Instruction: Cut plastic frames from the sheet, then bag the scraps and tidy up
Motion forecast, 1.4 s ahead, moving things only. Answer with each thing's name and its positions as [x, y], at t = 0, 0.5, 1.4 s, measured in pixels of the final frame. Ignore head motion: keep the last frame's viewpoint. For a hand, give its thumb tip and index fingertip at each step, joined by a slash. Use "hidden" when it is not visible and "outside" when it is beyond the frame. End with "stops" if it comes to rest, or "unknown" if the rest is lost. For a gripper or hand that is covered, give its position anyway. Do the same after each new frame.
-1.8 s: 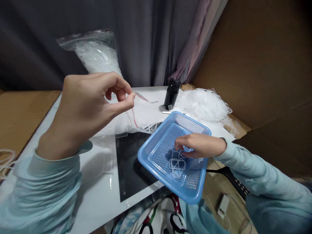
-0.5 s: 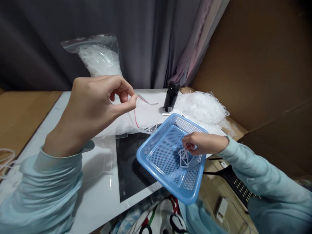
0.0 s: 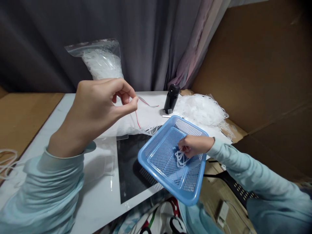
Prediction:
clear zip bag of white plastic scraps: [136, 120] [133, 119] [66, 99]
left hand: [136, 96]/[132, 102] [133, 99]/[132, 101] outside
right hand: [188, 154]/[186, 155] [156, 116]/[153, 115] [119, 73]/[122, 78]

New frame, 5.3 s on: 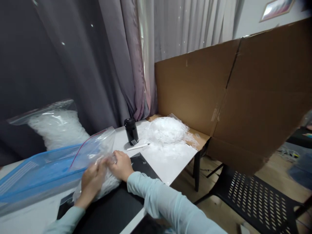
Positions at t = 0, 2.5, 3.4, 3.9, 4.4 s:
clear zip bag of white plastic scraps: [99, 170] [103, 169] [108, 158] [126, 152] [115, 167]
right hand: [103, 161]/[109, 160] [113, 145]/[116, 142] [85, 142]/[88, 115] unknown

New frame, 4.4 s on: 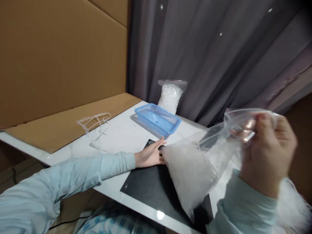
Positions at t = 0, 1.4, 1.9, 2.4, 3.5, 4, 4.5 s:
clear zip bag of white plastic scraps: [202, 162] hidden hidden [191, 163] [176, 165] [172, 166] [173, 165]

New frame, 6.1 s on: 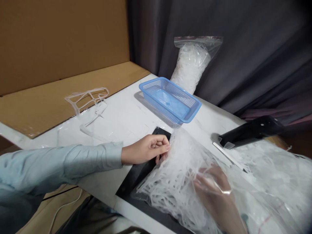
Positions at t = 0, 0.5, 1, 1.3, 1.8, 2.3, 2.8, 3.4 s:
clear zip bag of white plastic scraps: [190, 185] [188, 187] [188, 187] [189, 188] [191, 189] [190, 190] [190, 189] [201, 183]
left hand: [174, 147]/[166, 154] [177, 154]/[167, 160] [172, 201]/[173, 165] [172, 201]/[175, 165] [172, 203]/[177, 166] [174, 168]/[176, 168] [163, 174]/[156, 165] [156, 144]/[149, 143]
right hand: [198, 183]/[190, 178] [197, 189]/[187, 186] unknown

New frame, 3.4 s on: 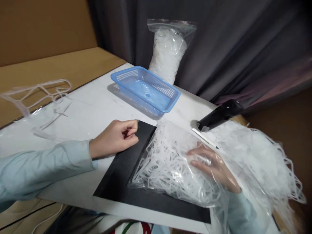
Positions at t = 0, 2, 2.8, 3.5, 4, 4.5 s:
left hand: [135, 138]/[127, 138] [132, 132]/[124, 132] [132, 131]/[124, 131] [132, 131]/[123, 131] [131, 132]/[122, 131] [131, 136]/[118, 136]
right hand: [190, 162]/[186, 156] [208, 183]/[202, 177] [223, 197]/[214, 173] [218, 185]/[209, 173] [194, 158]/[187, 146] [194, 165]/[190, 154]

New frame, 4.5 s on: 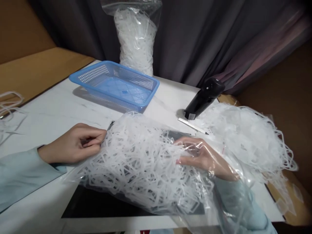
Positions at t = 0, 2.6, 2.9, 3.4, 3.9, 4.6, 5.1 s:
clear zip bag of white plastic scraps: [156, 168] [146, 174] [144, 175] [143, 177] [143, 180] stops
left hand: [102, 142]/[83, 146] [104, 138]/[117, 126] [109, 127]/[112, 119] [110, 129]/[115, 118] [107, 129]/[111, 119] [107, 128]/[109, 120] [106, 129]/[108, 119]
right hand: [175, 160]/[172, 149] [161, 157]/[160, 155] [160, 170]/[147, 155] [156, 168]/[146, 168] [158, 164]/[155, 154] [170, 157]/[164, 155] [171, 172]/[163, 177]

